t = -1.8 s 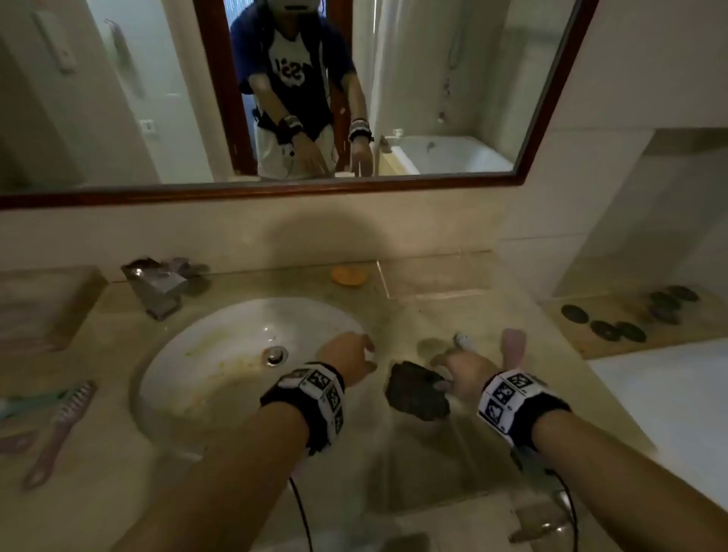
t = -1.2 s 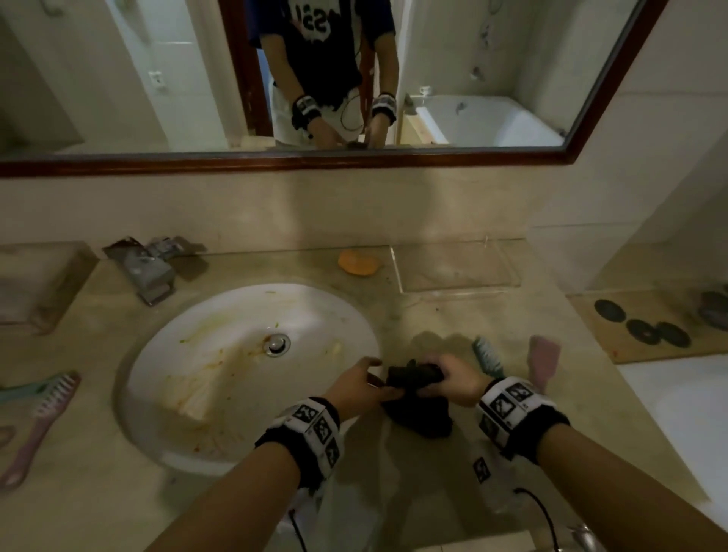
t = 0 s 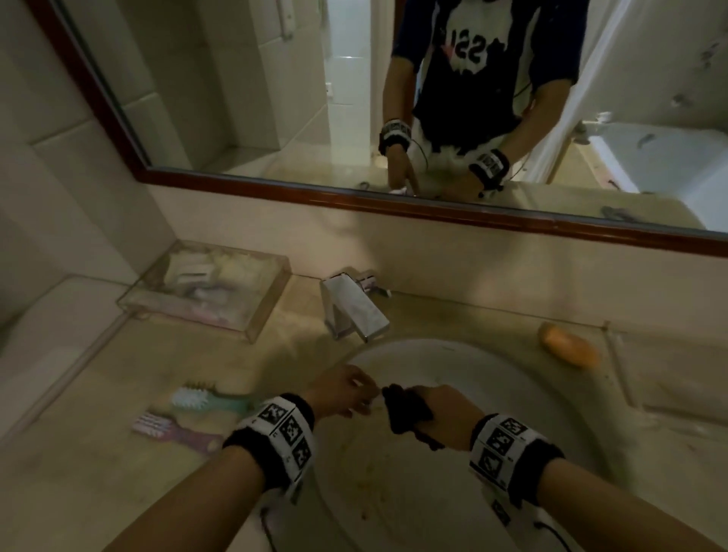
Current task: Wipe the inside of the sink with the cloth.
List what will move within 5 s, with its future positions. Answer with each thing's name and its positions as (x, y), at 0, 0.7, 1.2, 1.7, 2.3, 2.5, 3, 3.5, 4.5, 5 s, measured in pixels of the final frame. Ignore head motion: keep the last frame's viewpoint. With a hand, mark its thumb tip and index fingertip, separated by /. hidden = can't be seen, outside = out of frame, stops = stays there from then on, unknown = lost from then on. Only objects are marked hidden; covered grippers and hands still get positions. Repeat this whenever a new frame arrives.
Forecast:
dark cloth: (406, 412) (341, 495) (339, 407) (329, 409) (322, 441) (348, 399) (346, 401) (331, 433) (345, 510) (350, 493)
left hand: (376, 386)/(374, 388) (314, 423)/(327, 351) (301, 421)/(325, 350) (302, 420)/(327, 351) (301, 422)/(325, 351) (299, 422)/(326, 350) (296, 425)/(324, 352) (301, 420)/(324, 352) (300, 422)/(325, 351) (301, 427)/(324, 349)
right hand: (407, 414)/(405, 401) (335, 491)/(334, 467) (336, 398)/(346, 391) (332, 399)/(332, 403) (325, 427)/(332, 436) (349, 388)/(354, 394) (346, 386)/(355, 389) (334, 415)/(334, 417) (336, 494)/(336, 480) (348, 480)/(342, 472)

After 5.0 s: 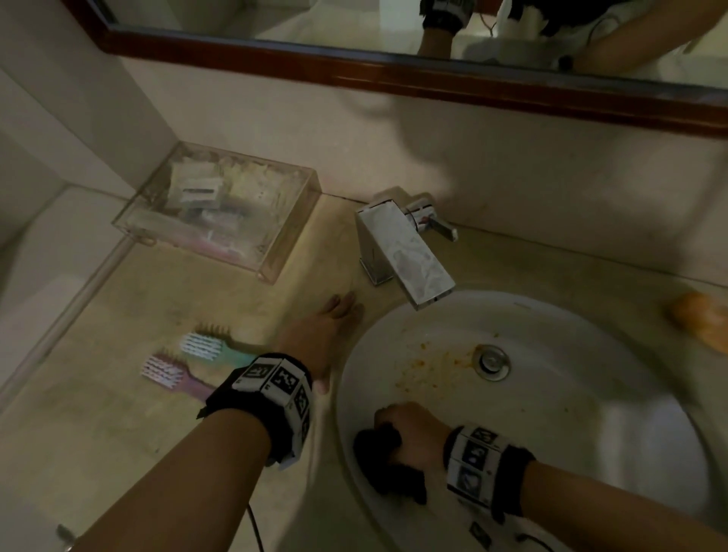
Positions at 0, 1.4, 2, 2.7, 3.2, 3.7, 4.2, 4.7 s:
dark cloth: (383, 464) (374, 353) (432, 329) (421, 324) (405, 367) (367, 419) (470, 403) (486, 452)
left hand: (329, 392)/(359, 298) (331, 384)/(361, 298) (341, 380)/(362, 298) (344, 359)/(365, 298) (331, 398)/(353, 292) (342, 386)/(357, 292) (424, 405)/(433, 331) (460, 447)/(466, 423)
right hand: (382, 451)/(375, 438) (378, 345)/(385, 343) (441, 324)/(450, 322) (434, 326)/(441, 311) (412, 356)/(404, 342) (380, 426)/(365, 404) (472, 398)/(468, 377) (523, 440)/(515, 406)

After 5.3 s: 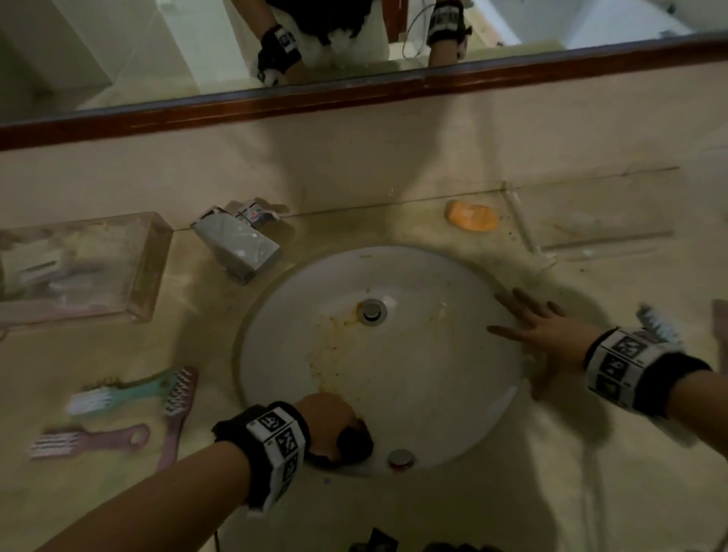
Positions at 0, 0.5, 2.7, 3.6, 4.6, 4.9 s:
dark cloth: (351, 445) (367, 431) (300, 358) (289, 351) (343, 334) (339, 327)
left hand: (343, 450)/(329, 443) (360, 414)/(347, 426) (305, 380)/(312, 355) (326, 346)/(324, 352) (336, 330)/(334, 327) (338, 356)/(340, 315)
right hand: (531, 399)/(486, 321) (527, 390)/(497, 324) (524, 387)/(503, 343) (518, 391)/(517, 355) (512, 385)/(505, 341) (510, 377)/(507, 339)

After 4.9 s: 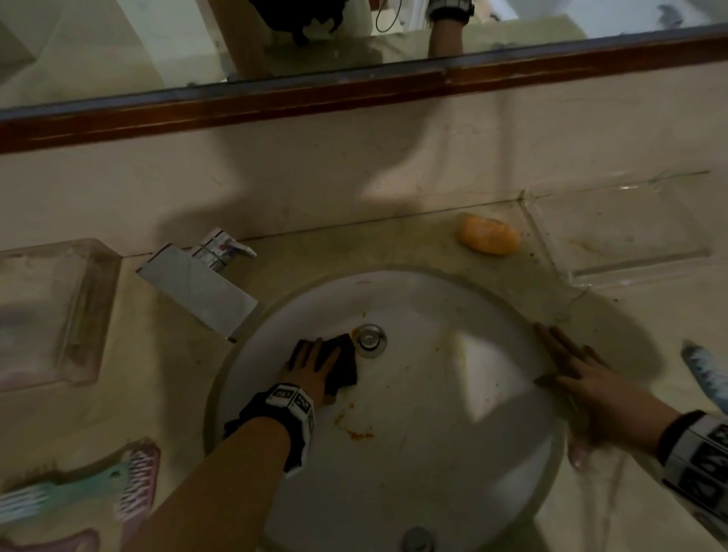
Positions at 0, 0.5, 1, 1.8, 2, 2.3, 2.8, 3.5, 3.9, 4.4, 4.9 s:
dark cloth: (333, 362) (360, 360) (352, 334) (352, 406) (402, 452) (374, 467) (381, 375) (369, 360) (419, 404) (444, 491) (432, 494)
left hand: (334, 399)/(333, 346) (350, 378)/(354, 347) (340, 343)/(343, 336) (349, 412)/(343, 408) (394, 457)/(382, 457) (342, 480)/(346, 462) (375, 397)/(367, 400) (357, 393)/(356, 355) (311, 399)/(313, 359) (198, 409)/(180, 354) (200, 406)/(165, 350)
right hand: (549, 448)/(534, 387) (550, 458)/(531, 386) (552, 463)/(529, 388) (558, 461)/(535, 390) (555, 463)/(544, 399) (566, 477)/(539, 397) (551, 443)/(571, 423) (365, 341)/(362, 325) (423, 391)/(396, 360) (413, 469)/(399, 457) (416, 481)/(426, 459)

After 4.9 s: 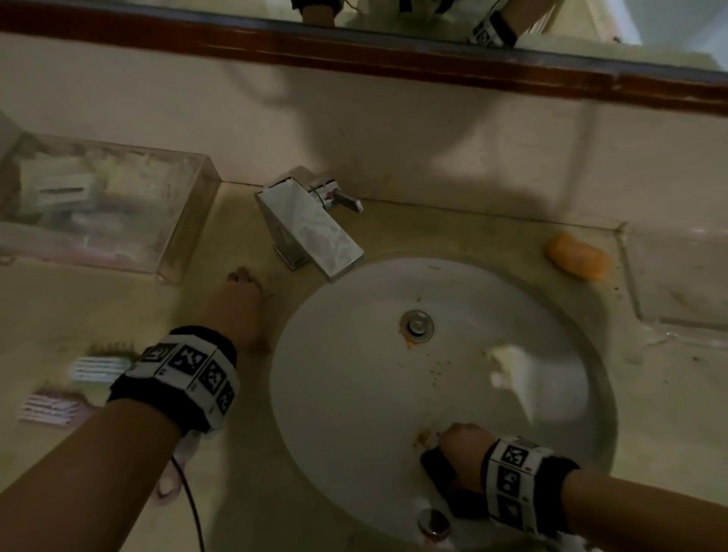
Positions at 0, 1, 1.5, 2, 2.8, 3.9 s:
dark cloth: (452, 485) (428, 494) (400, 392) (495, 485) (430, 446) (471, 308)
left hand: (268, 335)/(247, 275) (266, 339)/(244, 273) (261, 336)/(241, 282) (265, 350)/(239, 270) (259, 330)/(241, 270) (253, 336)/(232, 297)
right hand: (440, 468)/(451, 452) (417, 477)/(411, 459) (403, 383)/(389, 360) (467, 495)/(457, 461) (438, 441)/(420, 418) (489, 324)/(468, 304)

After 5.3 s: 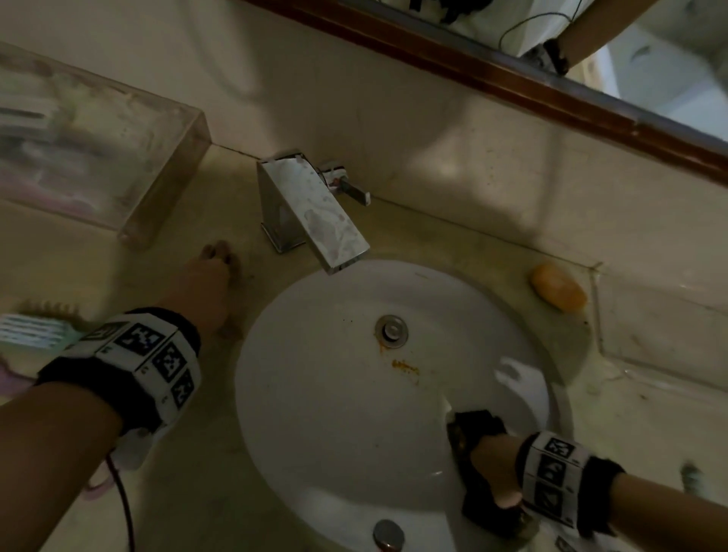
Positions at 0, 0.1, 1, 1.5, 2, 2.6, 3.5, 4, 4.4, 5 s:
dark cloth: (481, 469) (476, 490) (507, 455) (467, 485) (451, 464) (412, 514) (452, 444) (466, 456) (409, 362) (381, 367)
right hand: (486, 495)/(477, 456) (490, 502)/(472, 460) (496, 452)/(485, 421) (459, 462)/(447, 430) (448, 443)/(437, 426) (421, 505)/(407, 481) (451, 433)/(429, 409) (460, 456)/(434, 421) (414, 357)/(402, 332) (389, 366)/(385, 335)

